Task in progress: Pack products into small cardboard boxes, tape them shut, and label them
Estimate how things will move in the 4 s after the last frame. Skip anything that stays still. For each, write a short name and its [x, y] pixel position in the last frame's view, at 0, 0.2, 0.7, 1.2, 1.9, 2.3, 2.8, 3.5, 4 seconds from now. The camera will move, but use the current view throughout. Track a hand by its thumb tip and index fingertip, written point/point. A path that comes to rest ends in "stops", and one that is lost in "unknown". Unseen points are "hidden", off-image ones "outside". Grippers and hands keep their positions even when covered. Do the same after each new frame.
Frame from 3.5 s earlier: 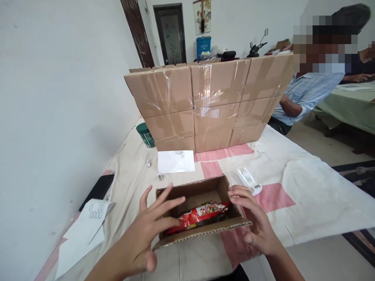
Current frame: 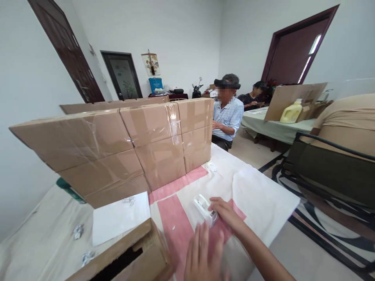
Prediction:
long small cardboard box: [126, 259] [126, 259] [126, 259] [126, 259] [126, 259] [126, 259] [114, 277] [111, 275] outside
strip of clear tape: hidden hidden hidden [213, 218] [219, 224] [213, 245] [133, 249] [138, 246] outside
left hand: [221, 268]/[215, 228] [210, 224]/[206, 199] [212, 219]/[196, 193] [211, 216]/[195, 193] [203, 214]/[199, 204] [208, 258]/[215, 261] [113, 265]/[117, 265] [128, 240]/[123, 218] outside/[106, 266]
right hand: [211, 205]/[208, 210] [210, 206]/[208, 209] [206, 204]/[207, 208] [209, 214]/[217, 223] [217, 225]/[218, 231] [210, 241]/[211, 235] [141, 242]/[134, 218] [141, 245]/[141, 219] [155, 226]/[158, 224]

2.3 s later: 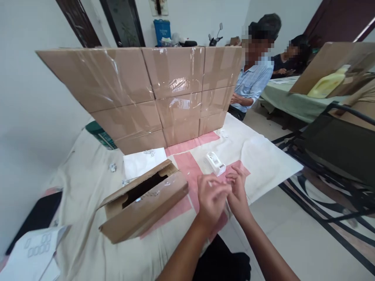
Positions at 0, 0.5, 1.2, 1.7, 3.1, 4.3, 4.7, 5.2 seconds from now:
long small cardboard box: [145, 200] [150, 195] [147, 193] [137, 213] [102, 235] [128, 233] stops
strip of clear tape: [226, 184] [164, 179] [165, 179] [155, 198] [104, 239] stops
white label sheet: [35, 250] [35, 250] [35, 250] [35, 250] [35, 250] [18, 252] outside outside
left hand: [226, 188]/[231, 190] [156, 182]/[157, 183] [160, 172]/[154, 158] [151, 199]/[146, 185] [114, 225]/[116, 201] [14, 260]/[21, 246] unknown
right hand: [224, 182]/[225, 179] [171, 174]/[165, 158] [171, 177]/[169, 160] [179, 168]/[180, 168] [123, 207]/[116, 196] outside outside outside

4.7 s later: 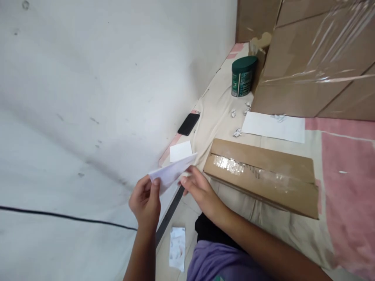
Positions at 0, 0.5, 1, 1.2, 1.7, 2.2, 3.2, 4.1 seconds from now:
long small cardboard box: [262, 176] [262, 176] [262, 176] [262, 176] [262, 176] [262, 176] [262, 176] [253, 176]
white label sheet: [173, 172] [177, 180] [186, 184] [189, 190] [193, 192] [172, 159] [187, 154] [187, 154]
small label sticker: hidden hidden hidden hidden [177, 204] [151, 200] [189, 188] hidden
left hand: [157, 179]/[156, 176] [159, 198]/[164, 199] [177, 203]/[175, 195] [178, 203]/[179, 198] [175, 205]/[181, 202] [148, 201]/[153, 203] [189, 189]/[188, 188] [206, 171]/[208, 159]
right hand: [182, 179]/[181, 168] [196, 193]/[179, 191] [184, 200]/[175, 200] [183, 204]/[172, 199] [183, 210]/[175, 209] [171, 174]/[169, 171] [189, 191]/[188, 191] [311, 198]/[316, 183]

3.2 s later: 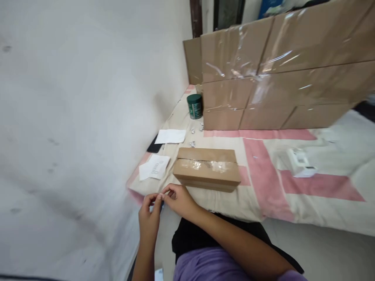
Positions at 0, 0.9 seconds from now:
left hand: [161, 196]/[160, 197] [175, 174]/[176, 166]
right hand: [162, 196]/[161, 197] [240, 175]/[240, 164]

